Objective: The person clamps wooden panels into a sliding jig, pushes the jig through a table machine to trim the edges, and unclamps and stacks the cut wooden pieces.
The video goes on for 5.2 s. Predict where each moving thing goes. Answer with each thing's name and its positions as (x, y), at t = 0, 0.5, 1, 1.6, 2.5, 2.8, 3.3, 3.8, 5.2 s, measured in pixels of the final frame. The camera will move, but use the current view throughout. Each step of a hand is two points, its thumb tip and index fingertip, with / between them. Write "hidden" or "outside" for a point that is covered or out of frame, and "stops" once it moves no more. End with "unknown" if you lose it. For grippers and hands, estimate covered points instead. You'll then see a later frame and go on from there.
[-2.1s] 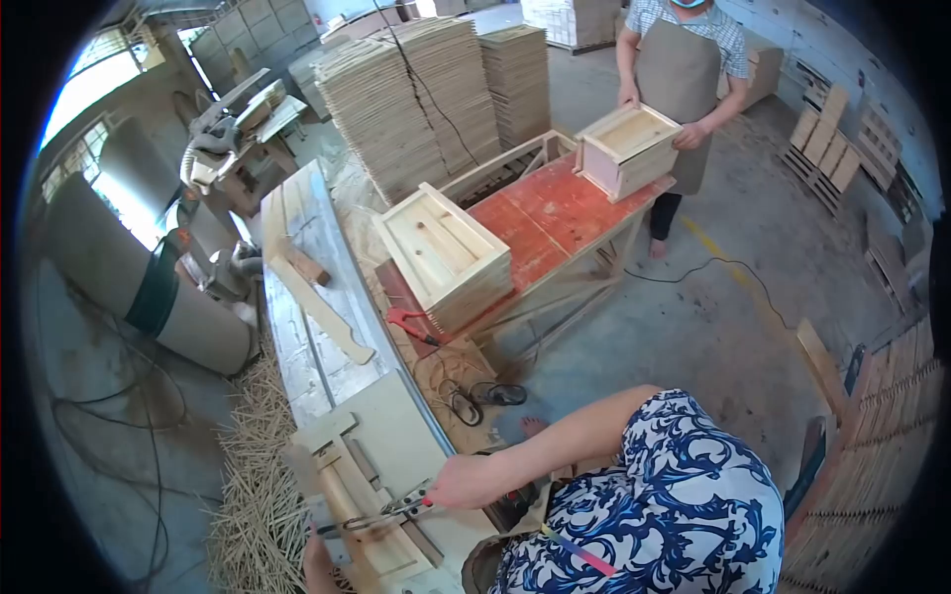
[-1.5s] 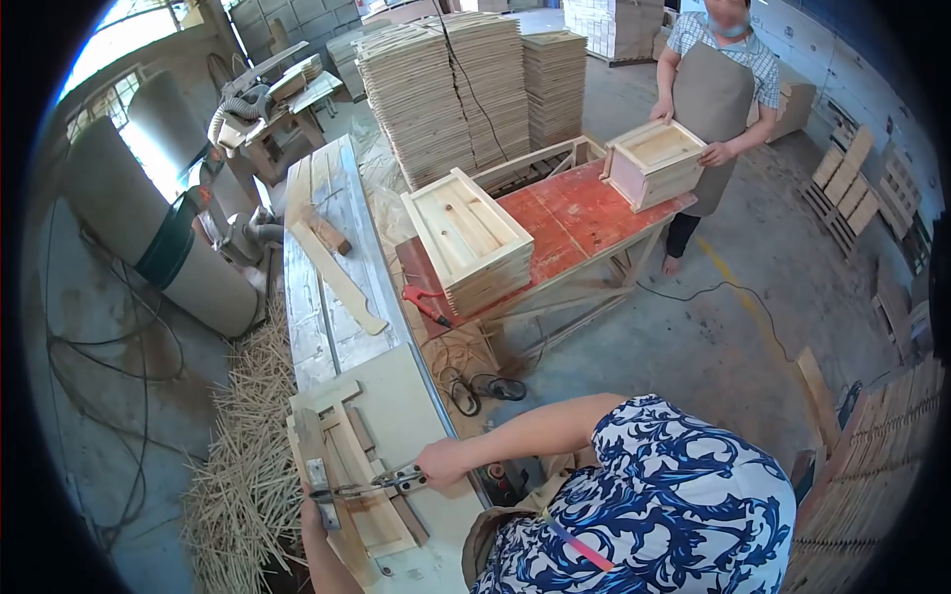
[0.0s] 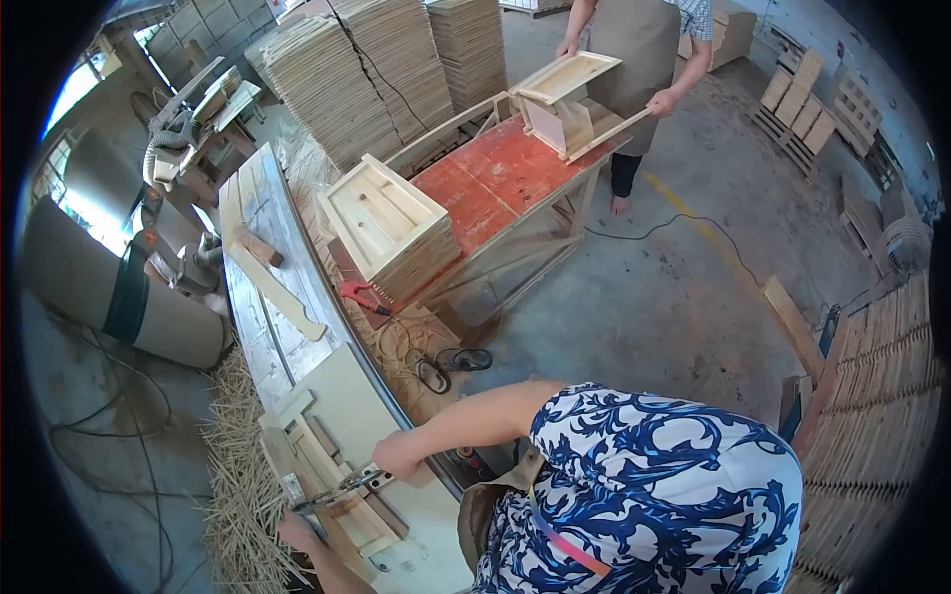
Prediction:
red-handled toggle clamp with wooden bar: (345, 489) (344, 488) (343, 491) (344, 490) (345, 491) (343, 492) (342, 491) (342, 493) (295, 482)
left hand: (293, 508)/(299, 522) (292, 508)/(298, 522) (292, 507)/(302, 521) (289, 506)/(302, 522) (291, 507)/(301, 523) (293, 507)/(301, 522) (292, 506)/(300, 520) (292, 510)/(300, 522) (399, 523)/(378, 540)
right hand: (412, 467)/(413, 466) (412, 469)/(413, 467) (409, 470)/(411, 467) (406, 471)/(411, 467) (408, 470)/(413, 468) (408, 470)/(412, 469) (408, 471)/(414, 469) (408, 473)/(410, 470) (353, 466)/(358, 462)

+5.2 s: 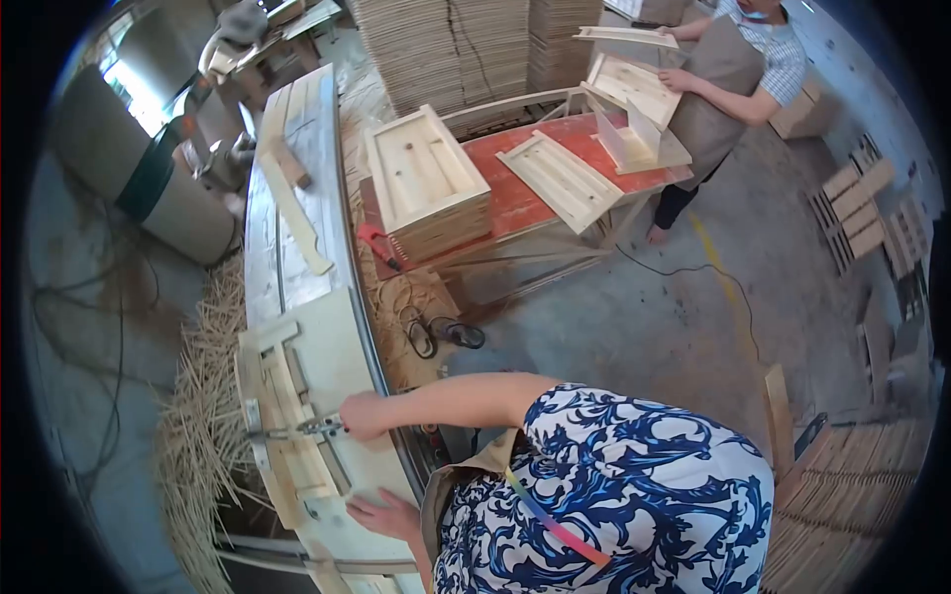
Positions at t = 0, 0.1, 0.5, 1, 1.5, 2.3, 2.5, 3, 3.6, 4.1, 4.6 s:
pale plywood sliding jig: (349, 535) (349, 535) (349, 535) (349, 535) (349, 535) (349, 535) (349, 535) (349, 535) (349, 535) (363, 570) (352, 504)
left hand: (385, 490)/(359, 498) (382, 498)/(357, 505) (385, 503)/(358, 512) (385, 501)/(358, 510) (386, 498)/(358, 508) (388, 495)/(358, 509) (387, 496)/(358, 510) (383, 497)/(356, 507) (476, 528)/(478, 535) (477, 593)/(481, 577) (473, 550)/(472, 565)
right hand: (366, 431)/(370, 428) (364, 442)/(367, 439) (370, 446)/(371, 446) (371, 438)/(370, 439) (369, 436)/(370, 434) (372, 434)/(371, 432) (372, 431)/(370, 430) (369, 436)/(368, 435) (344, 404)/(358, 398) (314, 320)/(310, 297) (310, 308)/(310, 285)

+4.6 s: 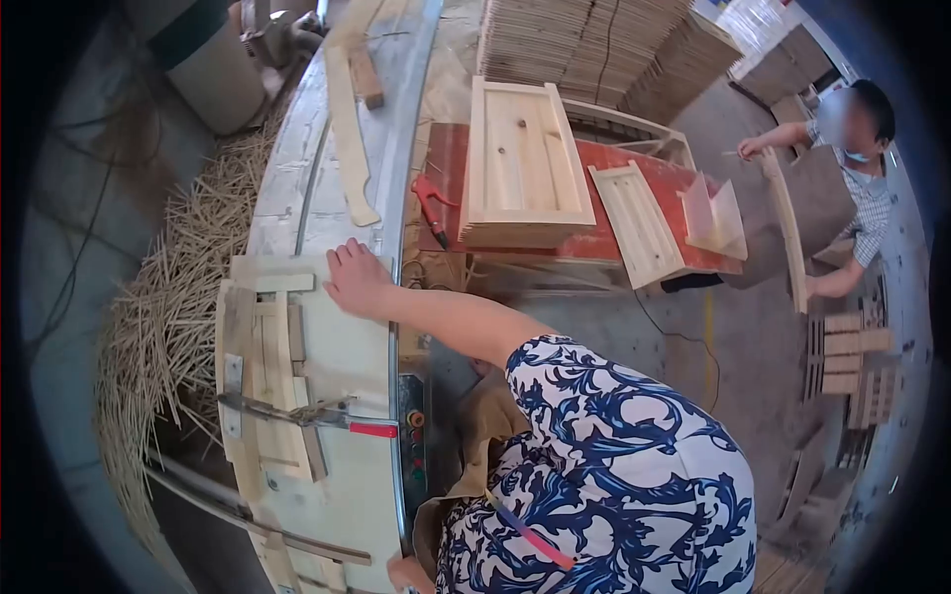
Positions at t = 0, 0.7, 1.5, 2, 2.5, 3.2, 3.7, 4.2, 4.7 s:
pale plywood sliding jig: (339, 512) (324, 514) (322, 518) (325, 507) (323, 498) (325, 452) (289, 393) (274, 376) (258, 201)
long metal sliding table: (334, 171) (317, 209) (295, 216) (294, 209) (289, 201) (333, 126) (326, 137) (327, 170) (345, 92)
left hand: (410, 540)/(404, 551) (409, 560)/(419, 570) (397, 586)/(414, 561) (395, 583)/(409, 559) (392, 580)/(409, 557) (392, 352)/(398, 349) (357, 348)/(382, 344) (366, 370)/(386, 386) (373, 155)/(373, 173)
right hand: (337, 285)/(344, 257) (346, 268)/(344, 245) (330, 262)/(331, 231) (328, 260)/(322, 237) (328, 260)/(305, 244) (343, 237)/(315, 231) (415, 21)/(423, 19) (395, 39)/(407, 40) (399, 22)/(412, 30)

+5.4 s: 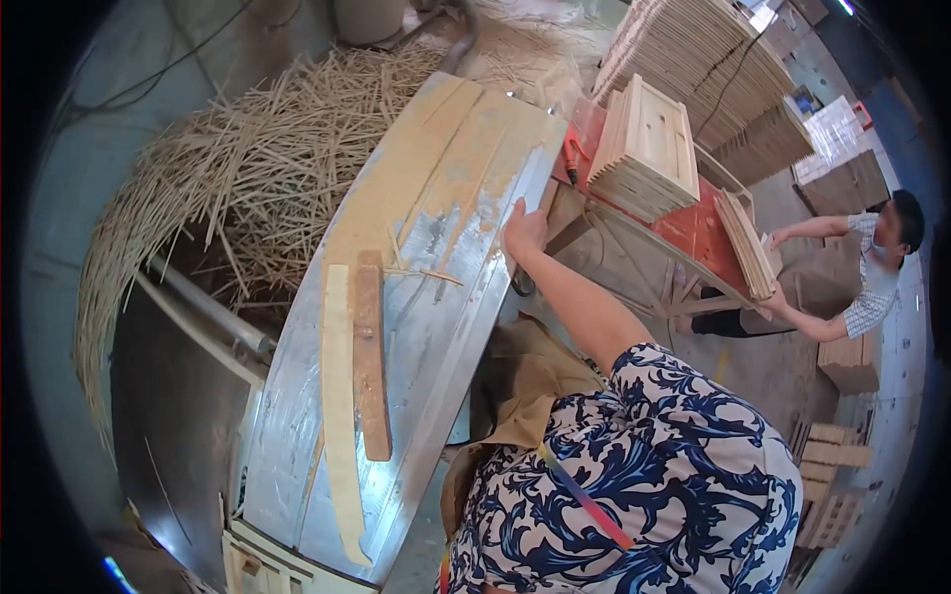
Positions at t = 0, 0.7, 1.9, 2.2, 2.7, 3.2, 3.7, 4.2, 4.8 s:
pale plywood sliding jig: (275, 572) (308, 570) (321, 574) stops
long metal sliding table: (394, 334) (429, 285) outside stops
red-handled toggle clamp with wooden bar: outside outside (320, 554) (328, 555) (328, 579) (345, 539) stops
framed pine panel: outside outside outside outside outside outside (247, 583) hidden hidden
left hand: (404, 489)/(402, 493) (410, 506)/(412, 496) outside outside outside outside outside outside unknown
right hand: (529, 199)/(538, 219) (553, 96)/(565, 92) (366, 561)/(359, 534) (366, 567)/(358, 544) outside/(385, 589) outside (221, 575)/(213, 563) unknown

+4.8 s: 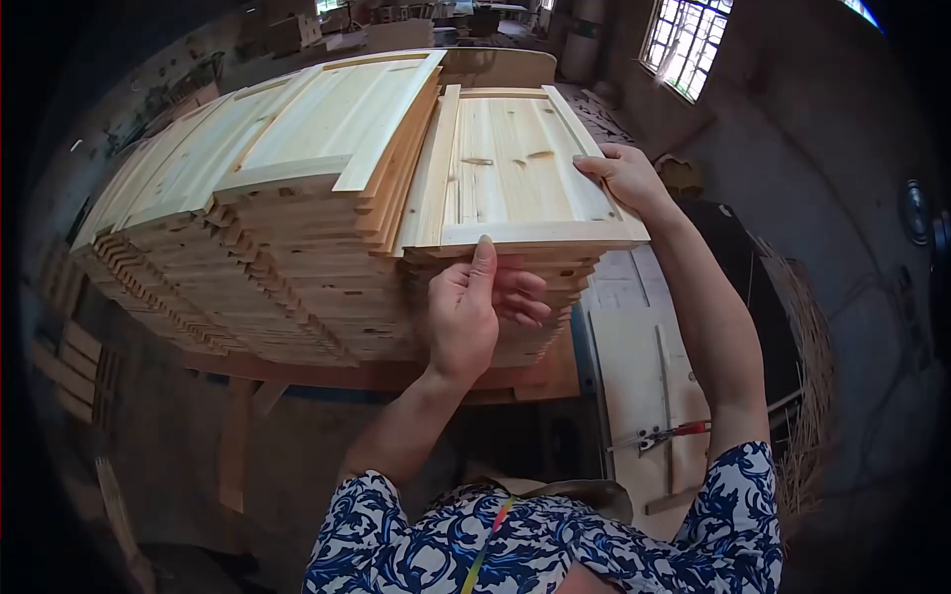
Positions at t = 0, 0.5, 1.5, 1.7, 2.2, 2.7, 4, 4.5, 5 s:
framed pine panel: (523, 171) (495, 171) (498, 165) (498, 165) (498, 165) hidden hidden hidden hidden
left hand: (491, 245)/(536, 270) (460, 227)/(506, 258) (600, 538)/(589, 529) (582, 572)/(572, 557) (590, 580)/(581, 562) (610, 586)/(603, 566) (614, 577)/(605, 555) (611, 561)/(602, 540) (576, 499)/(571, 488)
right hand: (585, 161)/(586, 165) (579, 130)/(551, 149) (670, 429)/(640, 423) (612, 496)/(595, 487) (626, 540)/(617, 523) (659, 549)/(651, 533) (699, 519)/(688, 505) (679, 518)/(667, 503) (712, 455)/(678, 432)

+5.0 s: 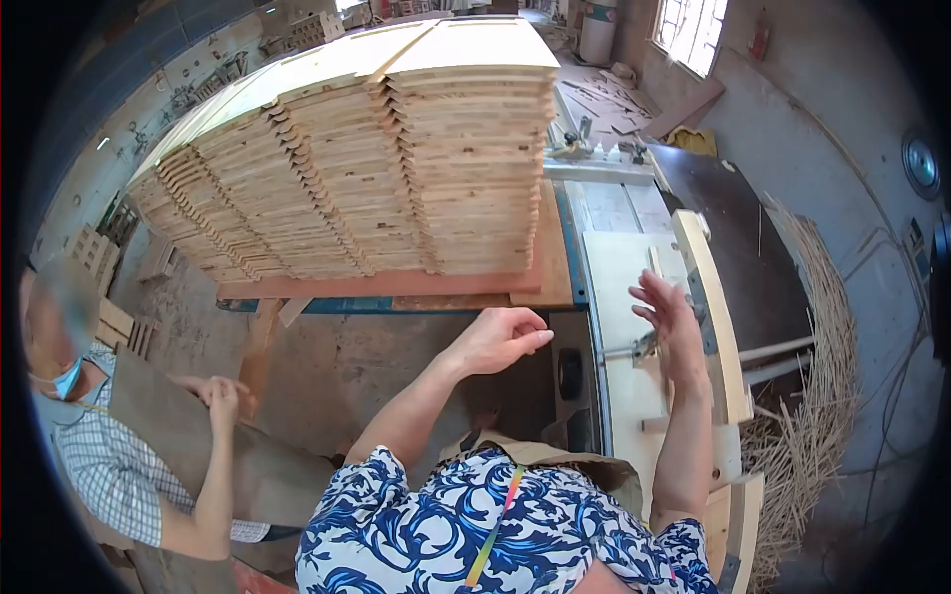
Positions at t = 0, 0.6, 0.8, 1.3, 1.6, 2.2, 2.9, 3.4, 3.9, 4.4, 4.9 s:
left hand: (553, 335)/(550, 332) (433, 140)/(371, 106) (435, 137)/(376, 107) (428, 134)/(377, 106) (423, 135)/(373, 106) (388, 115)/(346, 78) (361, 121)/(325, 99) (383, 143)/(345, 119) (385, 141)/(348, 118) (406, 131)/(359, 116) (394, 127)/(351, 117)
right hand: (679, 282)/(648, 277) (594, 114)/(581, 112) (580, 81)/(566, 81) (576, 80)/(558, 77) (577, 78)/(566, 80) (587, 63)/(562, 56) (559, 83)/(556, 86) (547, 89)/(539, 95) (557, 98)/(545, 105) (559, 101)/(543, 108) unknown

